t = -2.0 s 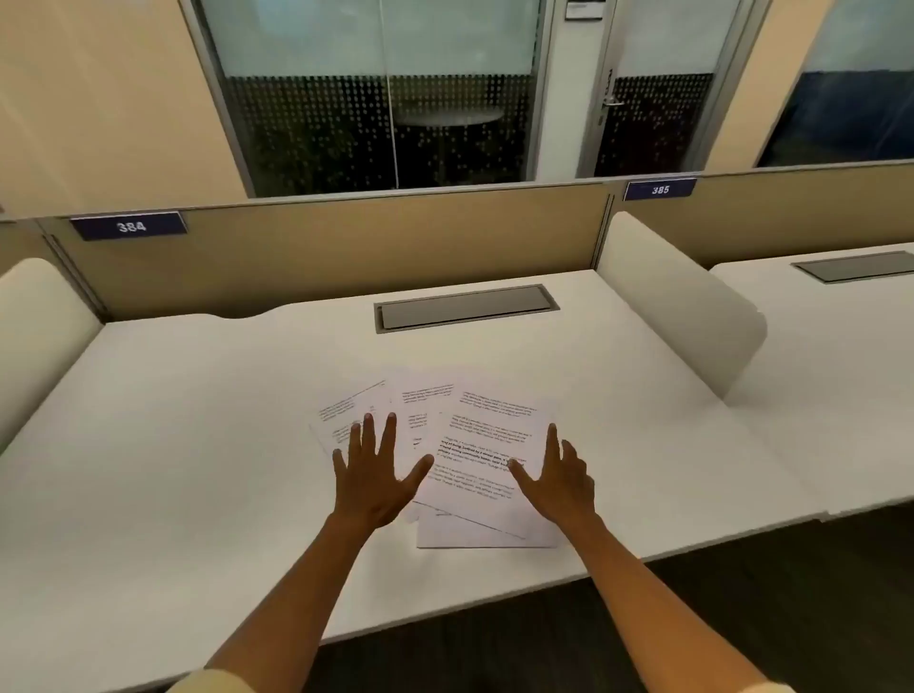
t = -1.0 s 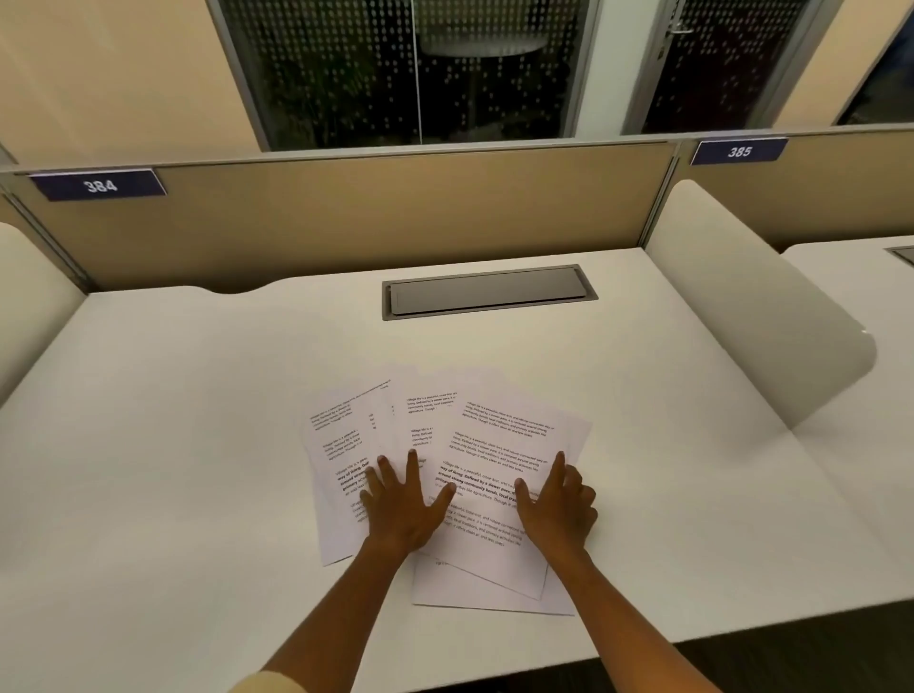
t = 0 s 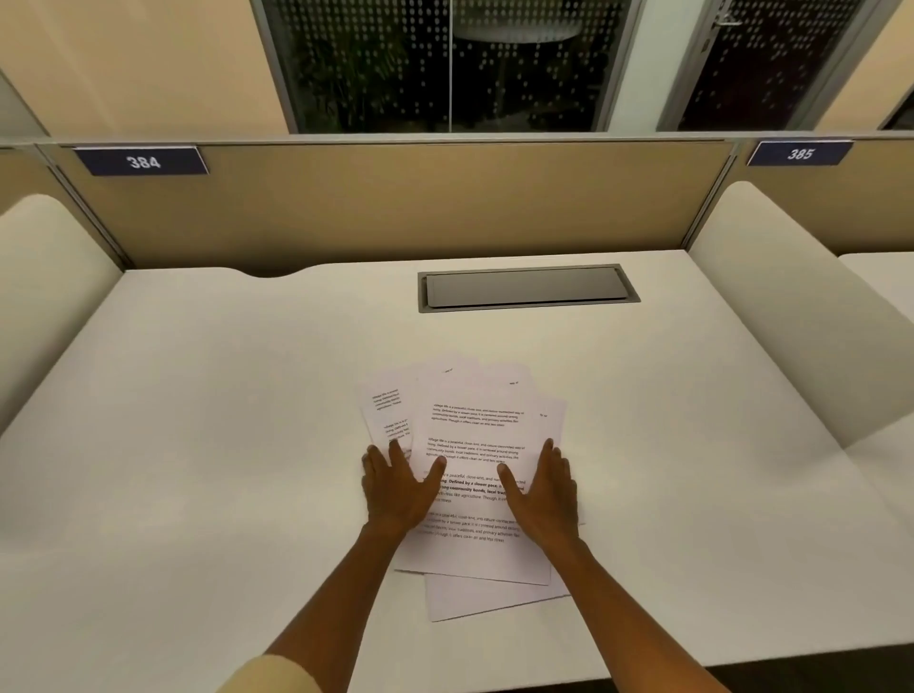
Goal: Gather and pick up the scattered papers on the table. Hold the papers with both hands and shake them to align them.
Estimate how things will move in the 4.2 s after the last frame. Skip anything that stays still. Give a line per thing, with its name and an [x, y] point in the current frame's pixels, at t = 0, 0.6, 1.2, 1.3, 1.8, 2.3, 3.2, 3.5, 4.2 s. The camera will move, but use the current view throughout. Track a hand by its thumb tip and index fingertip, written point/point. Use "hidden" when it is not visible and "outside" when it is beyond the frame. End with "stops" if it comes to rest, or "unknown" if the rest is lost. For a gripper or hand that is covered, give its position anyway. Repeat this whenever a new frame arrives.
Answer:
stack of printed white papers: [473, 483] [470, 482] [458, 482] [458, 482] [461, 483] [459, 475] [499, 330] [500, 340] [498, 378]
left hand: [442, 458]/[392, 439] [447, 446]/[405, 427] [424, 429]/[392, 439] [426, 428]/[393, 437] [420, 458]/[401, 453] [417, 462]/[411, 429] [448, 341]/[435, 311] [453, 351]/[442, 324] [441, 320]/[429, 323]
right hand: [502, 466]/[553, 440] [491, 457]/[539, 431] [490, 439]/[539, 422] [491, 439]/[540, 421] [506, 428]/[549, 423] [505, 440]/[542, 426] [544, 337]/[554, 330] [542, 347]/[555, 337] [563, 328]/[565, 324]

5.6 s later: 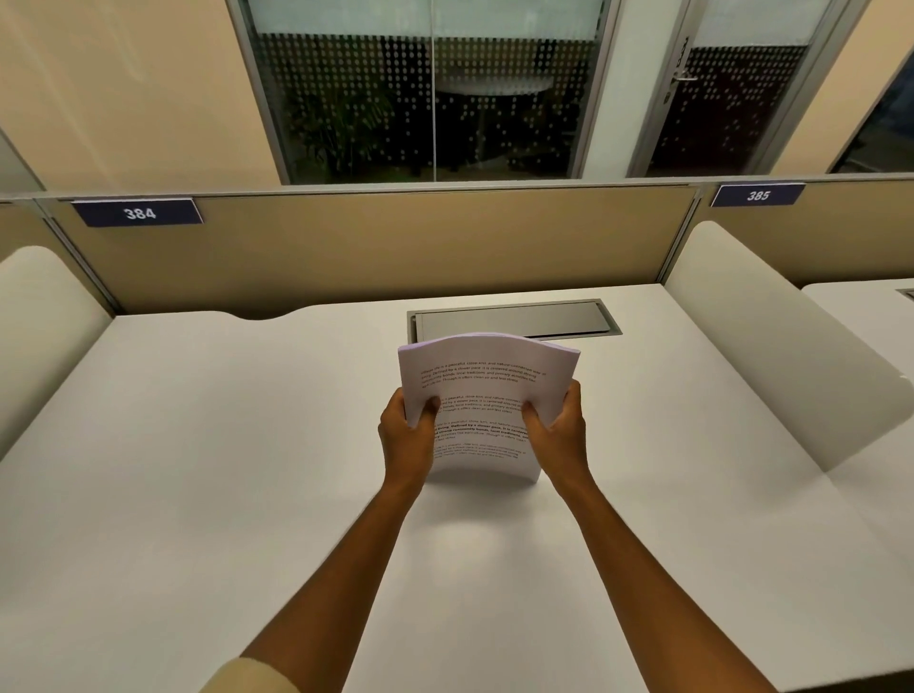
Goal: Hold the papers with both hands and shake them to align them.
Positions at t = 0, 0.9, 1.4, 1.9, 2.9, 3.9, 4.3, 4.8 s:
stack of printed white papers: [484, 409] [484, 420] [480, 408] [477, 410] [481, 376] [478, 408] [476, 439] [473, 441]
left hand: [433, 397]/[427, 384] [438, 422]/[428, 401] [427, 421]/[421, 410] [421, 422]/[421, 408] [445, 340]/[434, 341] [392, 420]/[390, 404] [403, 470]/[393, 444] [393, 467]/[391, 442]
right hand: [521, 399]/[545, 375] [522, 412]/[539, 390] [522, 417]/[535, 400] [518, 425]/[530, 406] [548, 360]/[552, 350] [550, 411]/[559, 395] [540, 454]/[553, 430] [540, 458]/[553, 438]

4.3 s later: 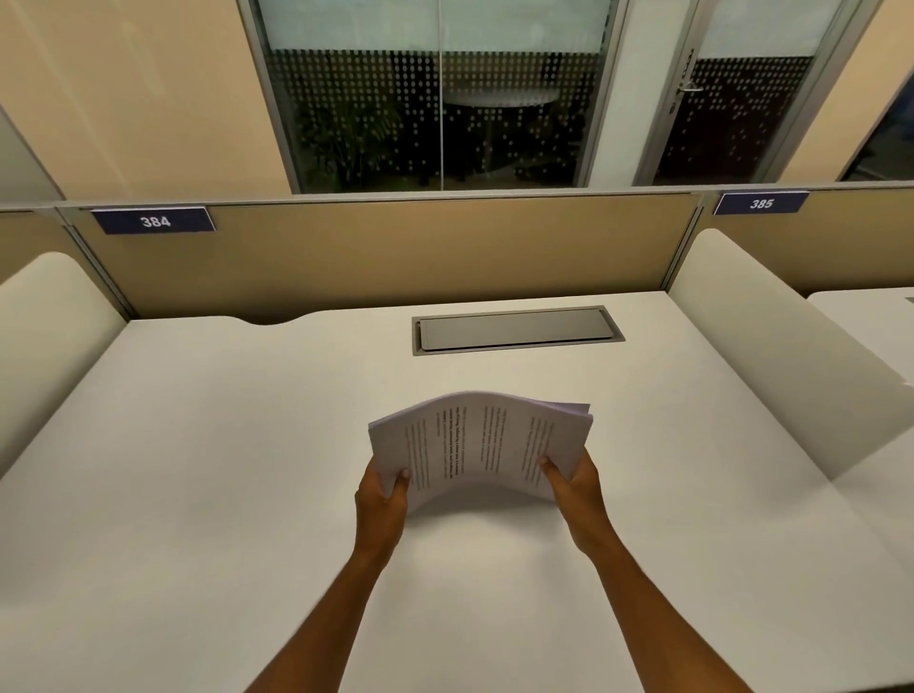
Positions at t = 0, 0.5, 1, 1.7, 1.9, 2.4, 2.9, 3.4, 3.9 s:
stack of printed white papers: [477, 442] [474, 443] [481, 379] [474, 379] [483, 382] [488, 397] [479, 389] [476, 410] [475, 410]
left hand: [404, 471]/[395, 446] [395, 468]/[394, 444] [396, 362]/[399, 348] [443, 312]/[457, 307] [451, 318]/[459, 312] [422, 365]/[426, 358] [416, 391]/[422, 381] [415, 433]/[426, 425] [414, 427]/[422, 419]
right hand: [541, 457]/[554, 434] [541, 461]/[553, 442] [555, 405]/[565, 386] [528, 358]/[529, 347] [533, 356]/[529, 346] [540, 376]/[536, 364] [525, 381]/[525, 369] [521, 416]/[526, 401] [522, 422]/[524, 410]

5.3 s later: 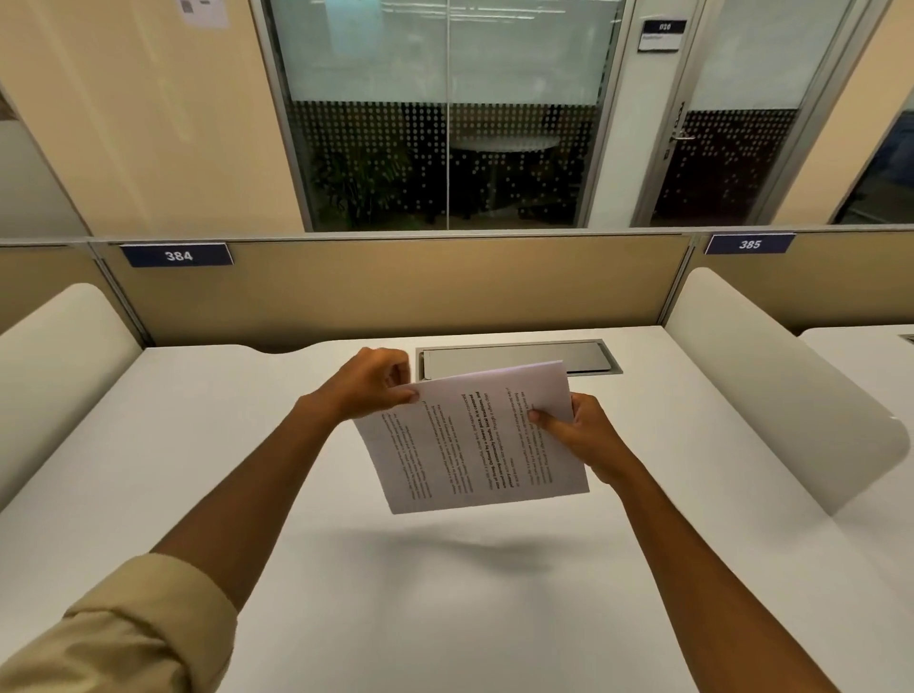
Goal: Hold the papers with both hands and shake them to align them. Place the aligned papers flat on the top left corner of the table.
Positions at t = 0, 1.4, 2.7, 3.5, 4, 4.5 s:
stack of printed white papers: [476, 439] [470, 463] [459, 458] [487, 452] [484, 464] [455, 468]
left hand: [417, 394]/[400, 389] [385, 470]/[384, 452] [423, 382]/[428, 380] [418, 380]/[395, 382] [431, 472]/[431, 466] [403, 480]/[399, 474]
right hand: [531, 412]/[531, 407] [530, 469]/[533, 456] [528, 456]/[526, 439] [542, 445]/[533, 451] [535, 462]/[524, 461] [515, 466]/[504, 455]

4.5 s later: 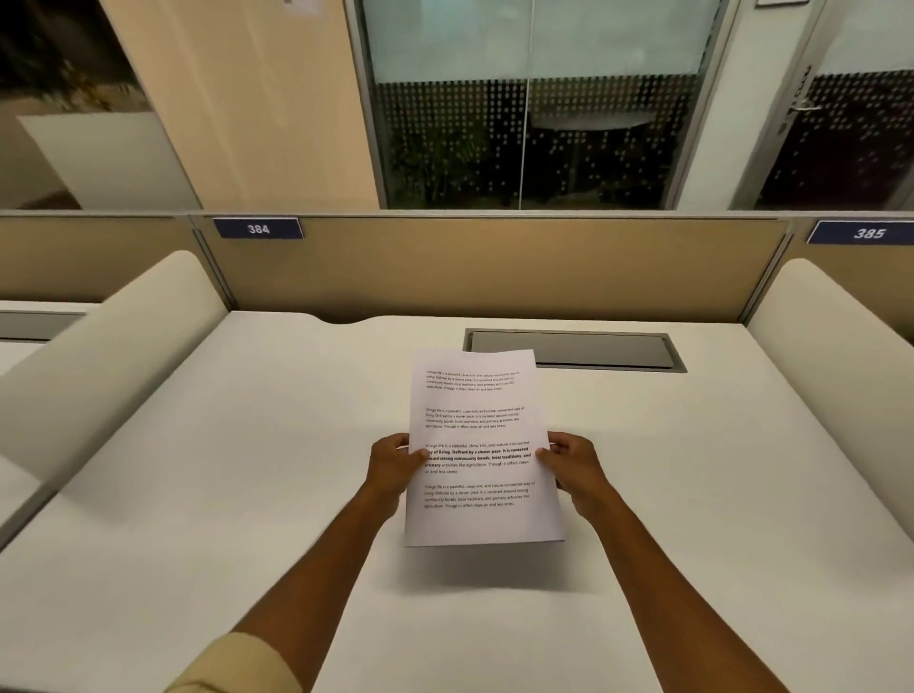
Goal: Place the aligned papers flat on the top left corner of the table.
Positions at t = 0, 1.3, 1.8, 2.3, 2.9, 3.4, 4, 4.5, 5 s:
stack of printed white papers: [480, 447] [226, 355] [221, 350] [229, 346] stops
left hand: [427, 452]/[425, 446] [194, 360]/[194, 343] [189, 354]/[194, 349] [190, 348]/[198, 347] [191, 347]/[197, 348] [191, 346]/[197, 348] [195, 345]/[198, 347] [195, 347]/[197, 349] [197, 336]/[197, 337]
right hand: [541, 453]/[532, 441] [270, 359]/[289, 349] [257, 353]/[271, 346] [262, 347]/[276, 341] [263, 351]/[277, 345] [254, 349]/[280, 338] [247, 359]/[272, 341] [250, 360]/[271, 349] [253, 343]/[279, 334]

